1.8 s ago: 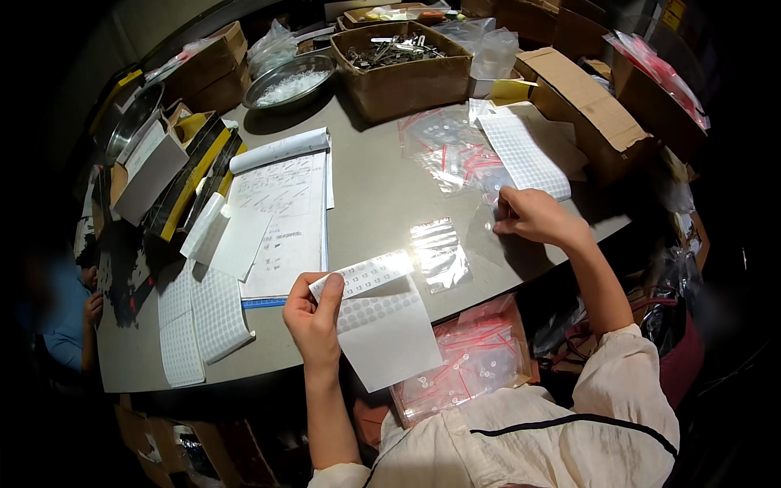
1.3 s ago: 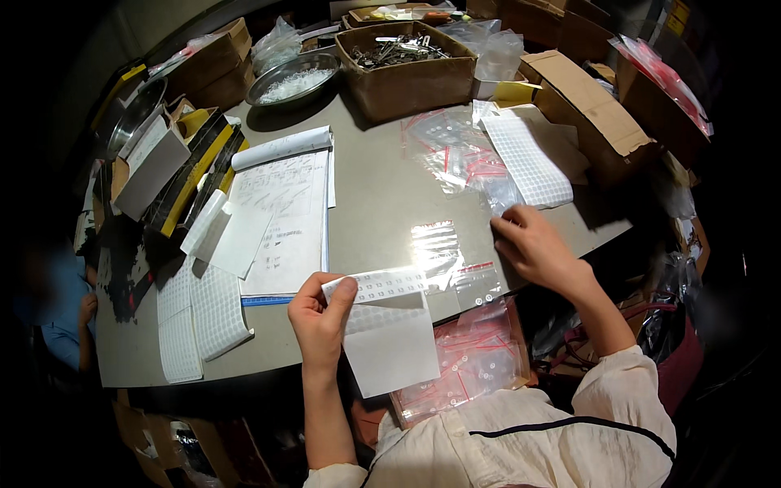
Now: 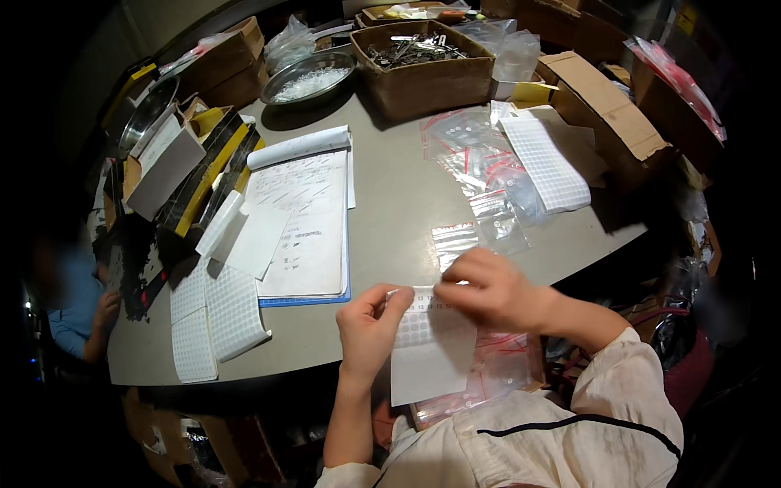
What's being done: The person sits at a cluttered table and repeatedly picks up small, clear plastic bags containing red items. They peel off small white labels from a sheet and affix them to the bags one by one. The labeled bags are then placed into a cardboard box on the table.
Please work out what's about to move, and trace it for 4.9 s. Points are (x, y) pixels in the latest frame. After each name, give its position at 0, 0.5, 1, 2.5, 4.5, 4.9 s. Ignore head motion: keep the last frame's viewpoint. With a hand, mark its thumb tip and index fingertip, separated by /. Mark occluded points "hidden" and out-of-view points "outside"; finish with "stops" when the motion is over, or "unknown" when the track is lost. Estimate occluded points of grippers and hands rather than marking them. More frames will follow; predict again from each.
white label sheet with numbered stickers: (432, 345) (429, 335) (429, 331) (441, 335) (431, 328) (430, 331)
small clear zip bag: (502, 229) (495, 232) (490, 268) hidden hidden hidden
small clear zip bag: hidden hidden hidden (498, 242) (502, 222) (499, 270)
left hand: (405, 293)/(406, 296) (394, 288)/(396, 291) (384, 288)/(387, 290) (398, 298)/(404, 285) (365, 287)/(374, 295) (364, 300)/(367, 293)
right hand: (455, 294)/(446, 288) (510, 229)/(522, 216) (522, 258)/(519, 243) (519, 277)/(509, 262) (517, 241)/(516, 232) (519, 267)/(531, 213)

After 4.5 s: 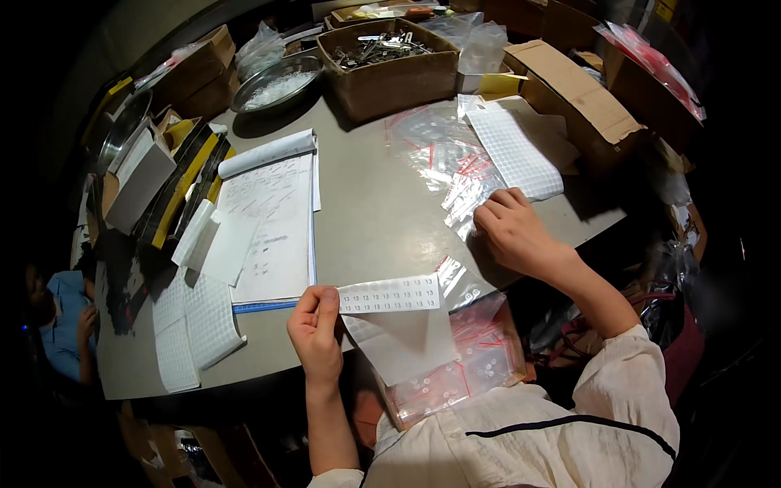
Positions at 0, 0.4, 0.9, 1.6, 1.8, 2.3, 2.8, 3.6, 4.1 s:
white label sheet with numbered stickers: (399, 327) (397, 330) (447, 354) (442, 345) (426, 339) (427, 336) (431, 354) (414, 335) (412, 329)
small clear zip bag: (469, 215) (469, 264) (464, 288) (464, 288) (464, 288) hidden hidden hidden hidden
small clear zip bag: hidden hidden hidden hidden hidden (474, 212) (474, 212) (474, 212) (459, 225)
left hand: (329, 290)/(340, 297) (328, 303)/(332, 296) (421, 308)/(419, 311) (393, 299)/(403, 297) (368, 300)/(378, 298) (386, 315)/(376, 303) (407, 318)/(406, 310) (381, 297)/(378, 290) (378, 296)/(373, 287)
right hand: (485, 234)/(483, 225) (489, 260)/(498, 204) (450, 302)/(447, 288) (483, 221)/(485, 215) (483, 231)/(480, 202) (463, 306)/(443, 279) (454, 307)/(448, 295) (481, 264)/(468, 249) (481, 230)/(489, 217)

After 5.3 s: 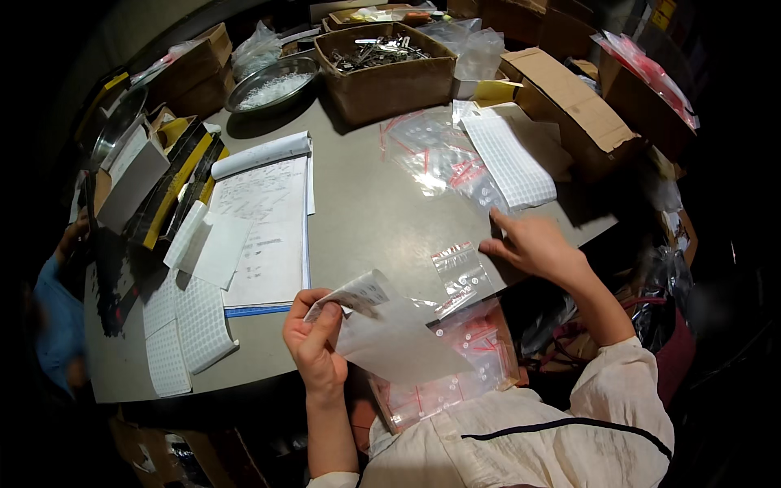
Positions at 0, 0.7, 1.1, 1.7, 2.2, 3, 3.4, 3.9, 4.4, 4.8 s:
white label sheet with numbered stickers: (390, 332) (388, 329) (387, 331) (444, 343) (457, 353) (451, 344) (440, 350) (426, 336) (372, 335) (345, 317)
small clear zip bag: (486, 201) (470, 225) (458, 318) hidden hidden hidden hidden hidden hidden hidden
small clear zip bag: hidden hidden hidden hidden hidden hidden hidden (500, 211) (480, 204) (410, 260)
left hand: (330, 305)/(324, 293) (331, 303)/(325, 292) (329, 304)/(323, 290) (418, 348)/(407, 296) (375, 333)/(400, 301) (423, 313)/(418, 319) (428, 300)/(422, 300) (419, 278)/(414, 290) (320, 286)/(322, 293) (270, 296)/(278, 292)
right hand: (484, 248)/(495, 219) (487, 231)/(470, 211) (482, 306)/(470, 236) (465, 309)/(445, 290) (506, 306)/(465, 299) (476, 306)/(460, 286) (458, 298)/(455, 284) (459, 309)/(444, 296) (483, 217)/(482, 210) (433, 268)/(428, 264)

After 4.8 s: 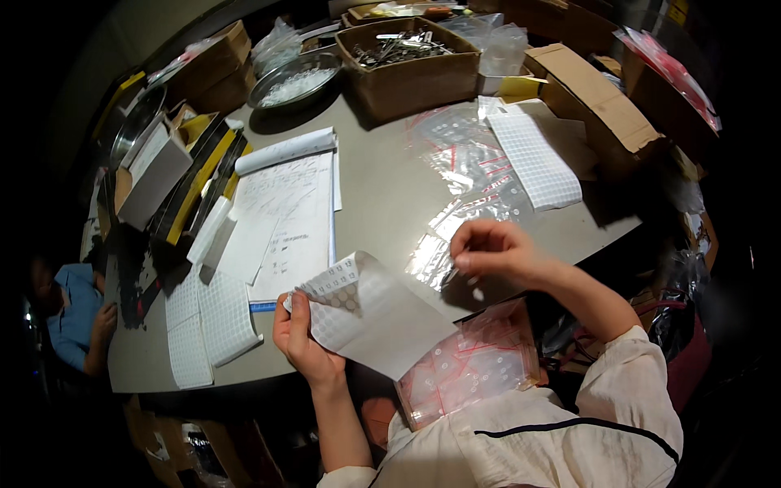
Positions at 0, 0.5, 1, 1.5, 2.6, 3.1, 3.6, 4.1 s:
white label sheet with numbered stickers: (370, 315) (364, 319) (384, 322) (385, 324) (412, 328) (445, 345) (473, 341) (461, 339)
small clear zip bag: (437, 260) (441, 283) hidden hidden hidden hidden hidden hidden
small clear zip bag: (459, 220) (459, 220) (458, 225) (476, 284) (476, 284) hidden hidden hidden
small clear zip bag: hidden hidden hidden (487, 226) (484, 226) (479, 264) stops
left hand: (295, 294)/(303, 290) (288, 293)/(299, 286) (322, 289)/(328, 284) (315, 292)/(323, 288) (345, 288)/(362, 280) (393, 312)/(397, 308) (418, 311)/(422, 315) (414, 300)/(414, 311)
right hand: (460, 267)/(455, 263) (466, 269)/(471, 252) (482, 232)/(481, 220) (490, 240)/(502, 210) (500, 237)/(492, 224) (497, 299)/(488, 274) (512, 309)/(504, 302) (487, 298)/(484, 286)

